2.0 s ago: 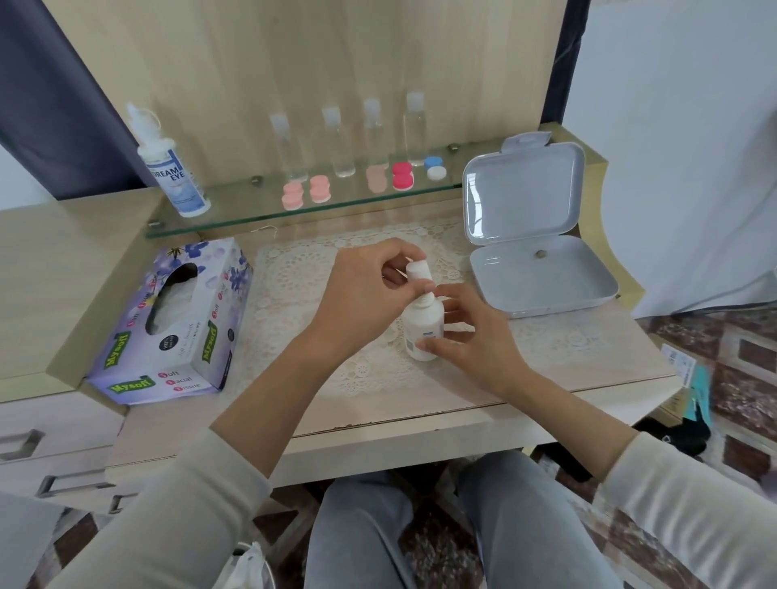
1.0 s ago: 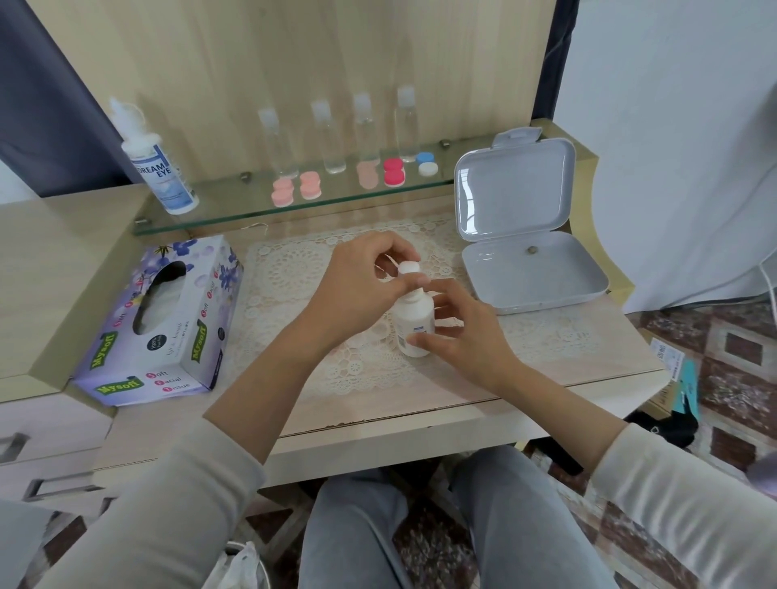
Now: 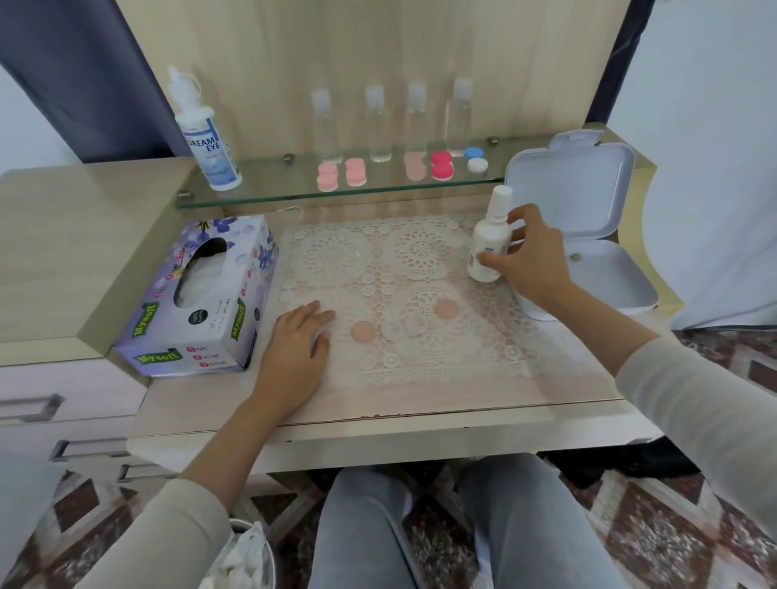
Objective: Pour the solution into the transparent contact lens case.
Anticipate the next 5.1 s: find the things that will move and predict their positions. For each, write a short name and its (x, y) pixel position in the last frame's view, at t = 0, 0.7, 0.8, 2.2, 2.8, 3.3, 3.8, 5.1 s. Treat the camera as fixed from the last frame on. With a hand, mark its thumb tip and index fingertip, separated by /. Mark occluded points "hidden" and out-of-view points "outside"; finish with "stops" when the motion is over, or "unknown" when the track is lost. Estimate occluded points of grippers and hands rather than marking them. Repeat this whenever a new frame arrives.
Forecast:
pale pink lens case cap: (363, 330) (363, 330) (362, 332) (389, 332) (390, 334) stops
pale pink lens case cap: (446, 308) (446, 308) (446, 308) hidden hidden hidden (446, 308) (416, 333)
left hand: (323, 332)/(328, 310) (360, 344)/(372, 313) (363, 340)/(378, 314) (396, 341)/(408, 315) (406, 350)/(402, 318) (389, 336)/(397, 316) (399, 346)/(391, 311) (399, 347)/(398, 326)
right hand: (477, 254)/(505, 225) (437, 309)/(442, 285) (422, 323)/(422, 293) (407, 338)/(404, 318) (408, 335)/(402, 315) (409, 335)/(403, 316) (446, 300)/(436, 280) (412, 332)/(426, 324)

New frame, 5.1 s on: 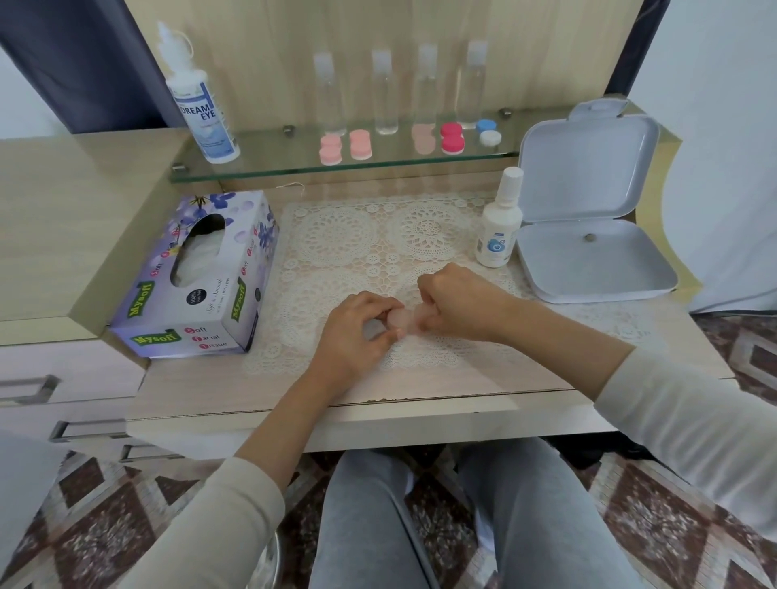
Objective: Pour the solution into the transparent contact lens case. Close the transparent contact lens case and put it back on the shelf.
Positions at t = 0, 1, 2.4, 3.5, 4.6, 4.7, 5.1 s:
transparent contact lens case: (410, 322) (408, 322) (410, 330) (392, 223) (391, 142) stops
pale pink lens case cap: (399, 319) (398, 320) (400, 330) (390, 229) (391, 148) stops
pale pink lens case cap: (424, 316) (422, 318) (423, 326) (399, 211) (397, 130) stops
left hand: (406, 329)/(404, 308) (407, 332)/(404, 310) (404, 336)/(406, 315) (399, 231)/(388, 231) (405, 117)/(382, 115) (405, 106)/(391, 103) (433, 137)/(438, 119)
right hand: (420, 314)/(434, 306) (422, 314)/(433, 310) (424, 320)/(437, 309) (463, 322)/(461, 285) (465, 318)/(459, 294) stops

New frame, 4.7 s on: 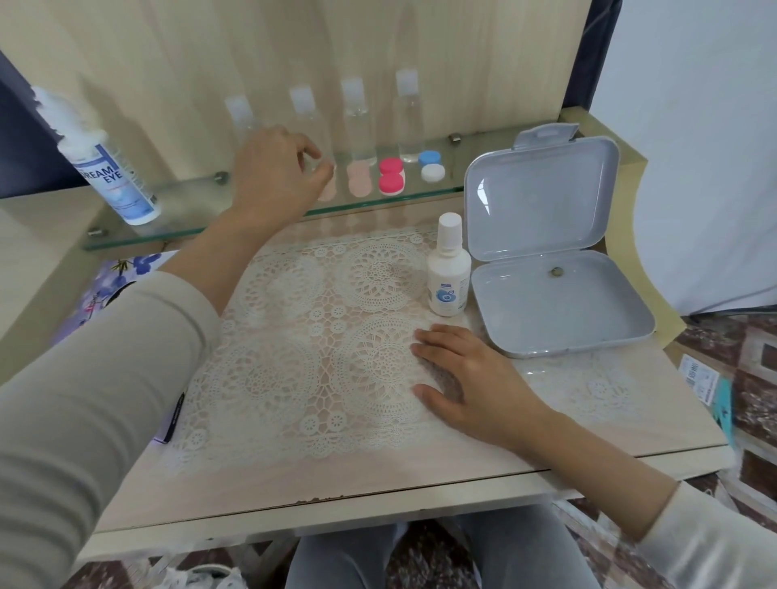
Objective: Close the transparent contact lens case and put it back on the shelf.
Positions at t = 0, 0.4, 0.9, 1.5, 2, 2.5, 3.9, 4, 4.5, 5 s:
transparent contact lens case: (359, 180) (359, 180) (347, 199) (374, 382) (364, 388) stops
pale pink lens case cap: (359, 186) (359, 186) (344, 207) (363, 381) (351, 388) (346, 389) hidden hidden hidden hidden
pale pink lens case cap: (358, 170) (358, 170) (350, 186) (382, 381) (376, 387) stops
left hand: (329, 149)/(318, 144) (368, 178)/(373, 156) (352, 203)/(360, 183) (339, 392)/(362, 388) (335, 390)/(355, 364) (337, 396)/(354, 362) (356, 416)/(350, 369) (361, 407)/(357, 375) stops
right hand: (412, 385)/(412, 350) (413, 385)/(413, 351) (413, 385)/(412, 350) (378, 394)/(382, 334) (371, 390)/(366, 372) (370, 390)/(366, 378) (371, 392)/(362, 367) (367, 396)/(361, 371) (381, 384)/(374, 379) (385, 378)/(369, 374)

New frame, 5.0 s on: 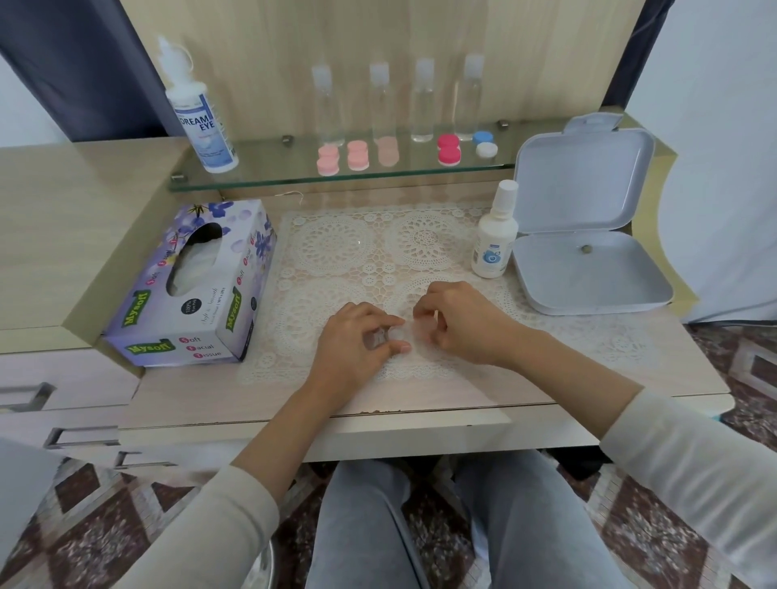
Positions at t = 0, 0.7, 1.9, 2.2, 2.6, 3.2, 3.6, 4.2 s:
transparent contact lens case: (410, 332) (411, 331) (454, 304) (559, 258) (614, 249) (617, 252) (626, 255) (409, 333)
pale pink lens case cap: (424, 327) (442, 311) (458, 330) (458, 330) hidden hidden hidden hidden
left hand: (412, 343)/(404, 320) (411, 341)/(405, 317) (421, 318)/(411, 296) (485, 329)/(470, 300) (483, 332)/(475, 306) (482, 332)/(475, 304) (481, 327)/(474, 304) (330, 309)/(332, 287)
right hand: (435, 322)/(418, 320) (440, 314)/(421, 298) (463, 314)/(466, 289) (569, 268)/(575, 246) (618, 258)/(607, 232) (634, 252)/(605, 235) (612, 260)/(624, 234) (423, 334)/(429, 313)

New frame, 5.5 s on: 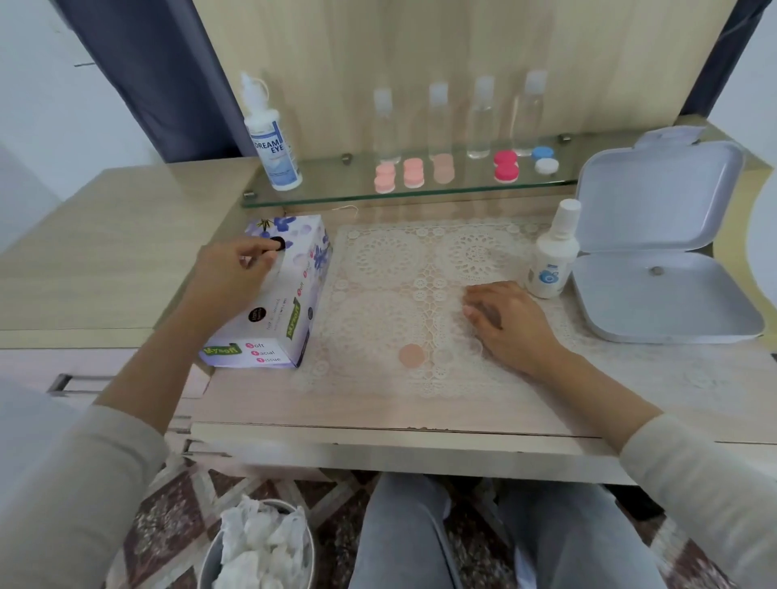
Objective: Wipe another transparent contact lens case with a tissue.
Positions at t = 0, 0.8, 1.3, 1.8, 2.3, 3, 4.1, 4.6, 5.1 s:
white tissue: hidden (270, 265) (271, 265) (256, 245) (288, 278) (293, 277) (433, 345) (405, 343) (423, 359)
left hand: (270, 248)/(278, 238) (257, 272)/(269, 274) (263, 269)/(268, 277) (238, 206)/(237, 209) (276, 262)/(282, 259) (291, 263)/(289, 257) (418, 302)/(435, 296) (405, 317)/(429, 313) (430, 338)/(442, 330)
right hand: (465, 306)/(464, 301) (462, 309)/(463, 304) (463, 309)/(462, 305) (464, 309)/(462, 303) (464, 309)/(463, 303) (465, 292)/(475, 313) (445, 336)/(434, 332) (482, 314)/(472, 301) (475, 347)/(462, 325)

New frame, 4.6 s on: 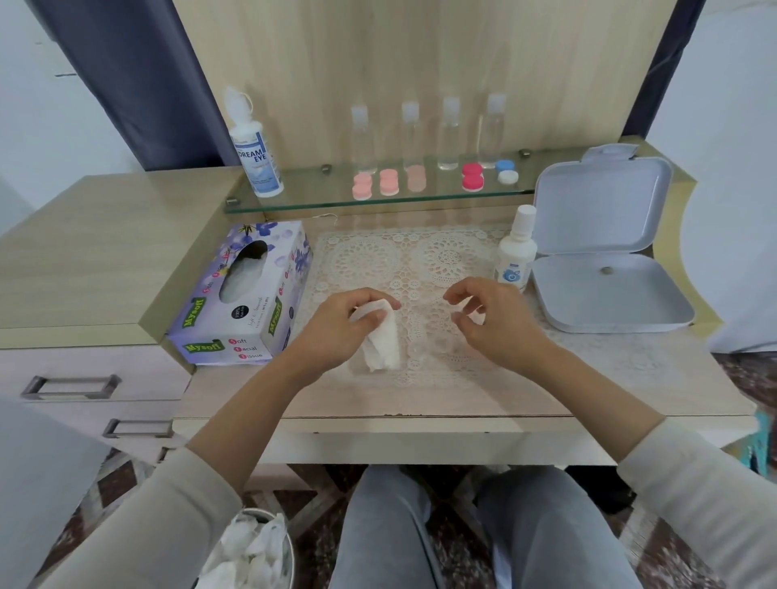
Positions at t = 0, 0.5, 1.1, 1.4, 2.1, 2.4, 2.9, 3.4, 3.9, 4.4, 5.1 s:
white tissue: (381, 335) (399, 352) (417, 343) (417, 340) (416, 333) (417, 338) (414, 339) (416, 333) (414, 339) (391, 318) (443, 339)
left hand: (382, 311)/(403, 307) (405, 333)/(416, 325) (429, 345)/(425, 342) (424, 348)/(428, 339) (415, 336)/(425, 325) (425, 339)/(427, 332) (418, 342)/(420, 340) (421, 342)/(426, 331) (418, 341)/(418, 338) (402, 309)/(395, 302) (431, 317)/(435, 309)
right hand: (452, 308)/(443, 296) (446, 340)/(434, 320) (445, 351)/(441, 332) (444, 350)/(442, 333) (445, 351)/(442, 331) (445, 350)/(441, 332) (446, 351)/(442, 332) (446, 350)/(444, 335) (444, 350)/(441, 331) (444, 348)/(443, 323) (444, 324)/(454, 325)

